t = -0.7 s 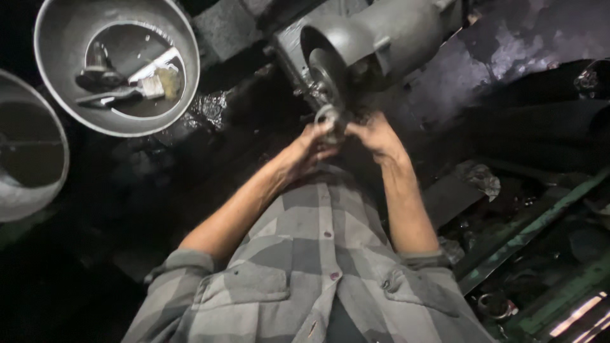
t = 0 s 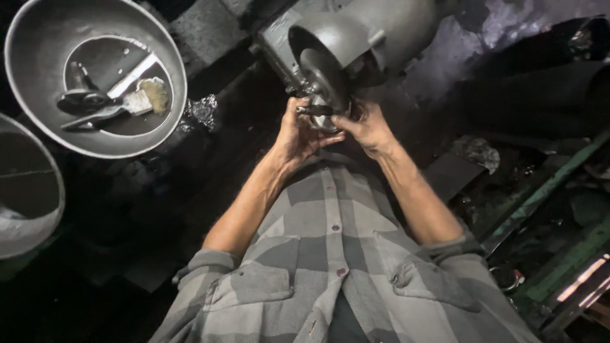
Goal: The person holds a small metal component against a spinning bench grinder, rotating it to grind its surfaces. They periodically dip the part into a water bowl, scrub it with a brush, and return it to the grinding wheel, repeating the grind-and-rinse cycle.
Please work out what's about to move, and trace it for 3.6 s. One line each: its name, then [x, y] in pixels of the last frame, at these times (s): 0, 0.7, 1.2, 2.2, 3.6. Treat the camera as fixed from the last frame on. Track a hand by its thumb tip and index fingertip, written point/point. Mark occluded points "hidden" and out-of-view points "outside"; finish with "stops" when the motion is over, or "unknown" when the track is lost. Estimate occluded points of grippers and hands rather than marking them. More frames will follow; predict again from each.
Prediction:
small shiny metal component: [320, 115] [317, 113] [317, 108] [336, 127] [317, 108]
left hand: [296, 95]/[335, 105] [298, 101]/[326, 107] [306, 101]/[328, 104] [332, 129]/[338, 115] [300, 90]/[321, 97]
right hand: [333, 120]/[330, 103] [331, 119]/[331, 98] [331, 113]/[332, 91] [350, 128]/[350, 104] [331, 110]/[330, 96]

